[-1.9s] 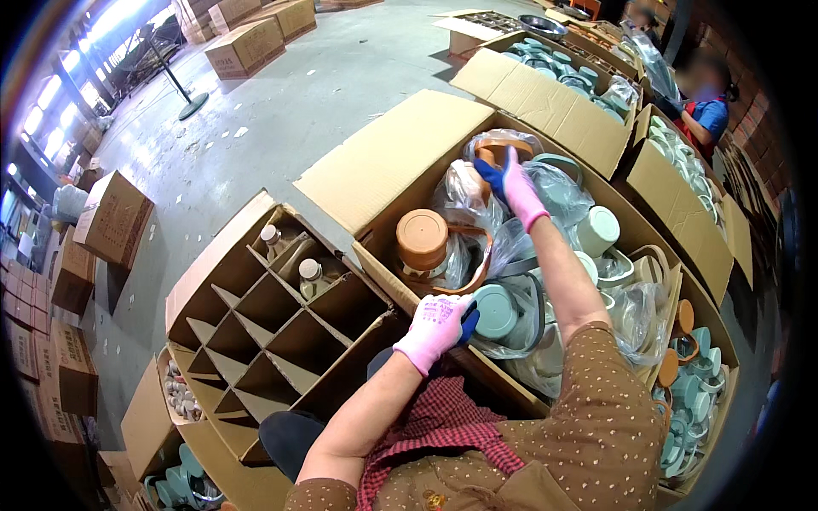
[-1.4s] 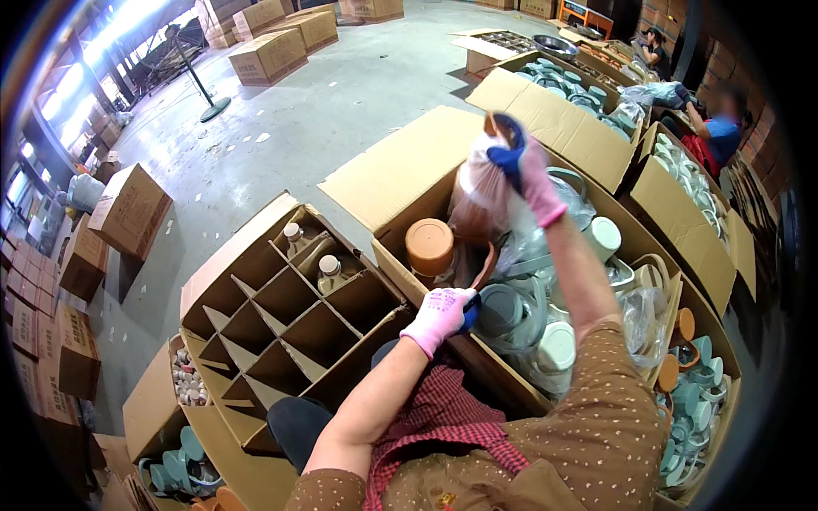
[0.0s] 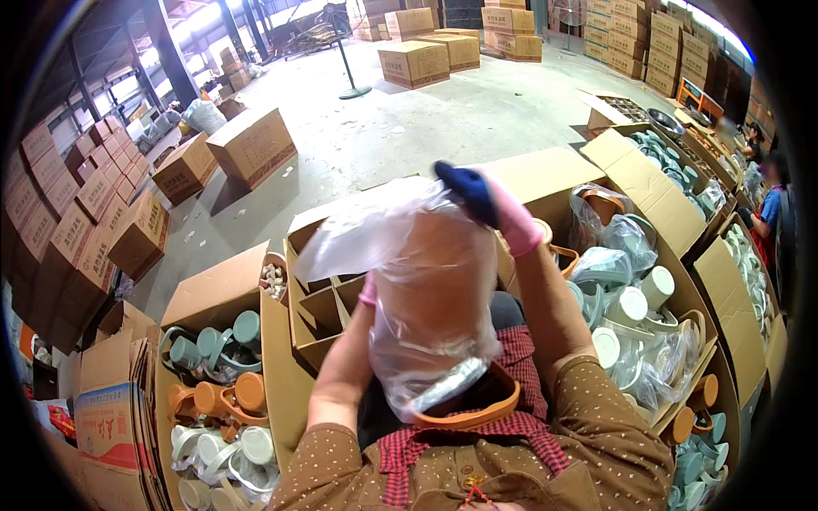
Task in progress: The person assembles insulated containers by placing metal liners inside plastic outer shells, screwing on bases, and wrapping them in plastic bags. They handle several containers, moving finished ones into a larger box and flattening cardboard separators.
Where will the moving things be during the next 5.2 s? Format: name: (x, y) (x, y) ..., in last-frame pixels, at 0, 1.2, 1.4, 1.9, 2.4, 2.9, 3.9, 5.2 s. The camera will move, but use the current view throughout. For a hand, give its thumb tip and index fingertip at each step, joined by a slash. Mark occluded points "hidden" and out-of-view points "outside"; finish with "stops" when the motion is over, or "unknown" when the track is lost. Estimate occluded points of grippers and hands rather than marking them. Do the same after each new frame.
orange insulated container shell: (435, 313) (438, 275) (438, 275) (414, 248) (410, 253) (414, 249) (396, 320) (415, 296)
round orange screw-on base: hidden (435, 215) (435, 215) (409, 219) (402, 218) (397, 202) (405, 239) (364, 199)
clear plastic bag: (409, 262) (373, 280) (353, 301) stops
left hand: (362, 198)/(362, 179) (358, 351)/(370, 347) (348, 370)/(356, 370) (339, 186)/(388, 186) (323, 199)/(347, 182) (367, 238)/(352, 162) (368, 230)/(367, 225) (359, 207)/(349, 172)
right hand: (436, 170)/(435, 189) (462, 199)/(438, 210) (497, 172)/(470, 177) (440, 184)/(418, 194) (514, 184)/(472, 141) (436, 188)/(413, 170) (429, 236)/(433, 235) (419, 182)/(406, 184)

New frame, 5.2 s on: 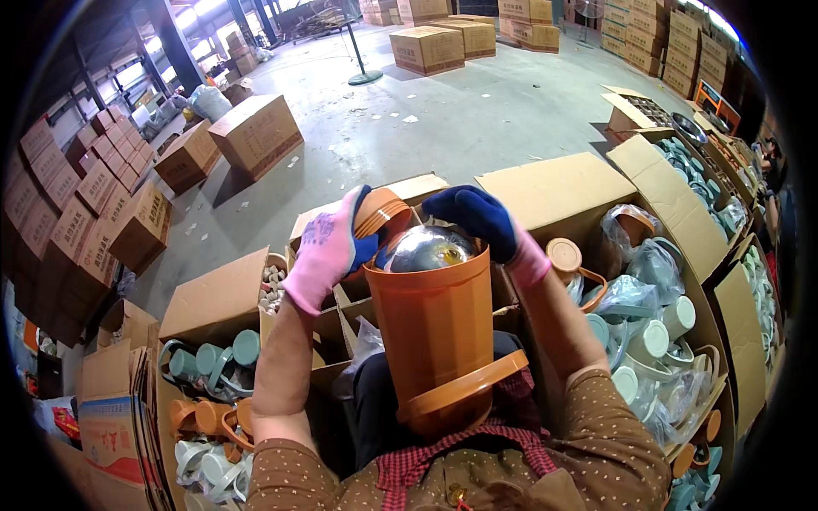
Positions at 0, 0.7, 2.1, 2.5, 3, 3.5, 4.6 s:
orange insulated container shell: (435, 330) (452, 331) (452, 361) (460, 265) (448, 308) (445, 307) (446, 316)
round orange screw-on base: (381, 220) (371, 199) (471, 212) (431, 411) (404, 139) (434, 237) (428, 238)
shiny silver flask liner: (429, 252) (439, 267) hidden (448, 245) (448, 245) hidden hidden
left hand: (376, 233)/(363, 188) (334, 209)/(325, 182) (432, 135)/(448, 114) (470, 341)/(522, 329) (361, 194)/(343, 129) (386, 236)/(409, 216) (384, 239)/(396, 220)
right hand: (451, 211)/(433, 209) (444, 262)/(425, 251) (488, 218)/(460, 149) (448, 213)/(428, 157) (507, 133)/(484, 134) (478, 228)/(450, 203) (466, 231)/(446, 215)

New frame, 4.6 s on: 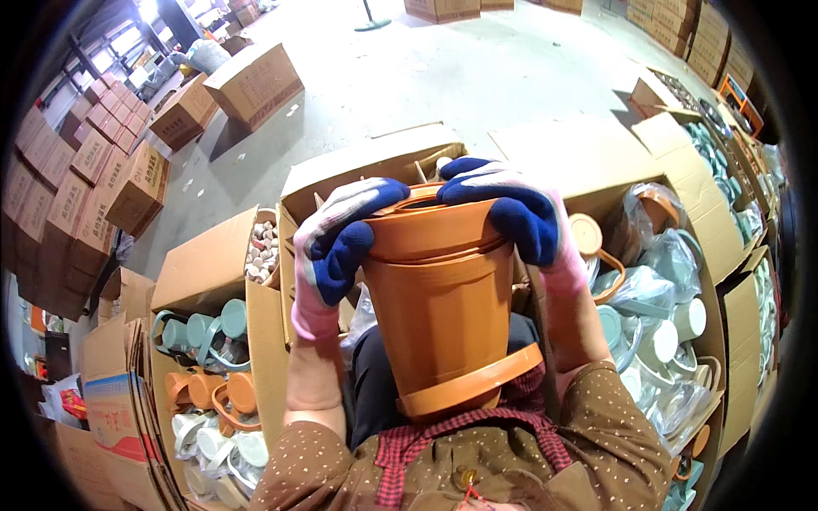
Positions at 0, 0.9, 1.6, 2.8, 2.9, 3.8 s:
orange insulated container shell: (447, 326) (456, 332) (462, 317) (474, 304) (479, 300) (482, 296)
round orange screw-on base: (432, 217) (447, 226) (503, 215) (507, 208) (511, 206) (487, 209)
clear plastic bag: (360, 319) (360, 319) (360, 319) (363, 231) (355, 219) (365, 203)
left hand: (369, 229)/(391, 194) (365, 227)/(388, 228) (398, 247)/(392, 200) (364, 212)/(370, 207) (288, 158)/(309, 152) (386, 179)/(393, 166)
right hand: (482, 220)/(457, 192) (584, 182)/(498, 205) (530, 161)/(492, 182) (471, 199)/(481, 193) (477, 201)/(484, 201) (433, 148)/(447, 100)

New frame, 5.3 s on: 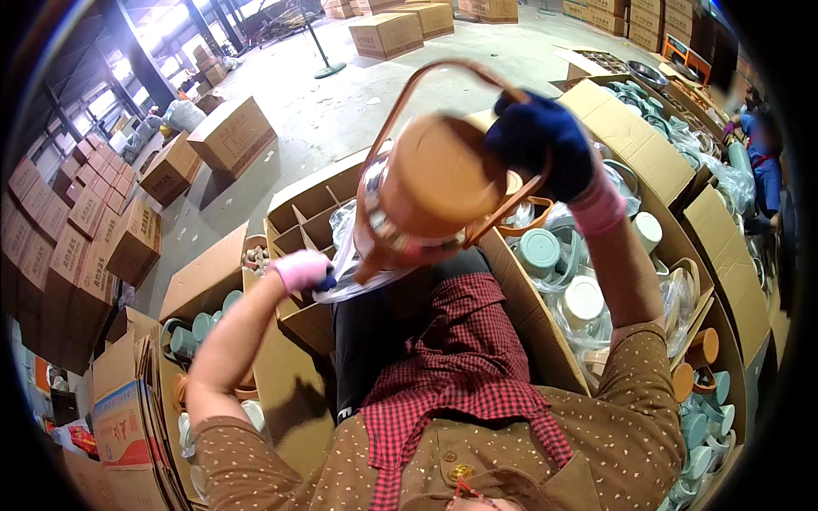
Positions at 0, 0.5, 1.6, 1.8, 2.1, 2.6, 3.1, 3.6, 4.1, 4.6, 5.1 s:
orange insulated container: (515, 195) (515, 195) (494, 191) (493, 192) (496, 192) (493, 182) stops
orange insulated container shell: (428, 198) (578, 92) (542, 169) stops
orange insulated container shell: hidden hidden (549, 107) (549, 107) (556, 134) (552, 107) (389, 280) (411, 263) (411, 263) (411, 263) (405, 219)
clear plastic bag: (351, 249) (553, 157) (534, 167) (542, 171) stops
clear plastic bag: hidden hidden (576, 142) (576, 142) (564, 151) (548, 115) (360, 245) (351, 193) (352, 145) (354, 237) (354, 237)
left hand: (330, 281)/(326, 279) (470, 150)/(472, 145) (503, 206)/(496, 197) (509, 213)/(501, 201) (513, 210)/(504, 200) (500, 181)/(514, 182) (362, 211)/(377, 201) (289, 169)/(277, 145) (323, 170)/(320, 146) (321, 294)/(326, 296) (350, 139)/(387, 142)
right hand: (511, 121)/(491, 113) (627, 60)/(612, 58) (557, 191)/(552, 181) (555, 145)/(559, 124) (570, 154)/(578, 151) (620, 157)/(640, 146) (408, 238)/(386, 180) (399, 160)/(384, 149) (402, 160)/(393, 160) (441, 150)/(433, 157) (419, 144)/(406, 153)

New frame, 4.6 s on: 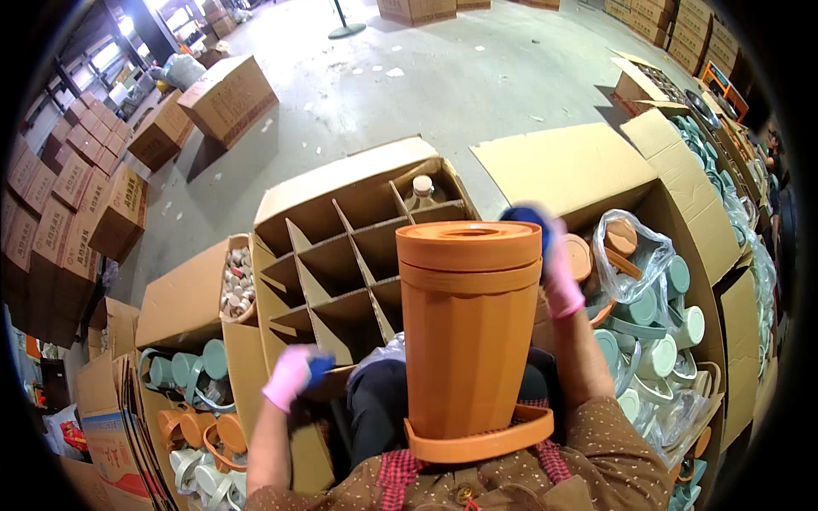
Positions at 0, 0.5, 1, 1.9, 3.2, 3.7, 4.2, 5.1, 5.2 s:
orange insulated container shell: (469, 345) (468, 339) (446, 340) (446, 340) (446, 340) (425, 351) stops
round orange screw-on base: (469, 239) (470, 237) (461, 231) (493, 206) (516, 245) (510, 225) (399, 135) (466, 109) (394, 133)
round orange screw-on base: (469, 239) (470, 237) (461, 231) (493, 206) (516, 245) (510, 225) (399, 135) (466, 109) (394, 133)
shiny silver flask liner: (422, 193) (422, 193) (422, 193) hidden (419, 272) (455, 284) (424, 284) stops
left hand: (326, 358)/(331, 357) (396, 195)/(449, 185) (372, 198)/(372, 153) (437, 201)/(427, 182) (358, 213)/(381, 212) (426, 262)/(442, 250) (346, 180)/(338, 99) (428, 213)/(392, 107) (364, 233)/(348, 144)
right hand: (524, 211)/(507, 213) (508, 213)/(480, 216) (596, 204)/(522, 163) (523, 200)/(519, 195) (520, 262)/(507, 213) (529, 207)/(540, 167) (467, 164)/(492, 66) (486, 160)/(461, 129) (521, 147)/(489, 148)

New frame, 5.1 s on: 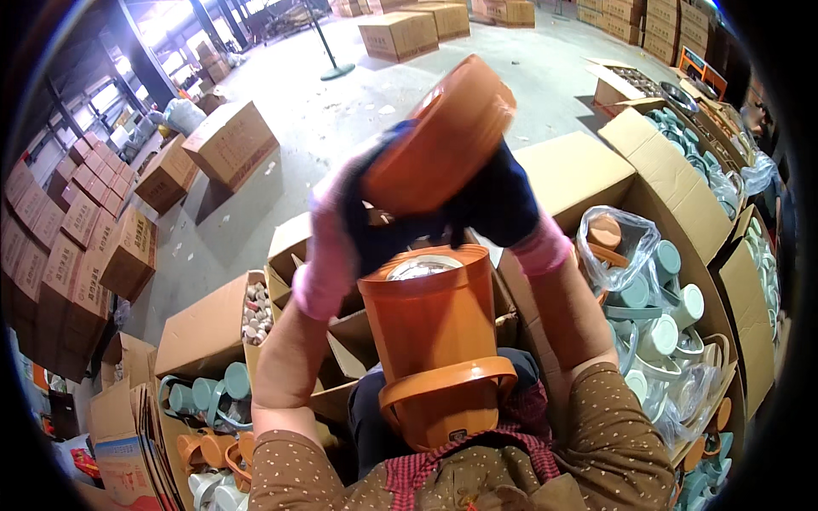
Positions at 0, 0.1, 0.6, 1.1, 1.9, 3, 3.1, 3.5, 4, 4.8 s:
orange insulated container shell: (435, 345) (435, 345) (436, 346) (441, 351) (452, 360) (463, 377) (446, 362) (477, 339) (488, 333) (479, 334)
round orange screw-on base: (441, 138) (393, 161) (421, 249) (431, 247) (475, 249) (499, 254) (453, 268) (461, 241) (488, 239) (475, 247)
round orange screw-on base: (441, 138) (393, 161) (421, 249) (431, 247) (475, 249) (499, 254) (453, 268) (461, 241) (488, 239) (475, 247)
clear plastic bag: hidden hidden hidden hidden hidden hidden (325, 380) (403, 369) (382, 317) (368, 272)
left hand: (423, 218)/(390, 142) (375, 240)/(359, 172) (375, 266)/(398, 235) (393, 258)/(396, 223) (442, 263)/(446, 243) (435, 285)/(437, 253) (360, 284)/(377, 266) (398, 361)/(394, 348) (332, 266)/(332, 258) (323, 203)/(328, 180)
right hand: (463, 174)/(443, 153) (492, 161)/(469, 166) (461, 247)/(440, 219) (500, 210)/(452, 217) (491, 187)/(457, 220) (488, 206)/(457, 232) (498, 223)/(463, 250) (462, 242)/(439, 233) (465, 255)/(461, 239) (401, 213)/(393, 215)

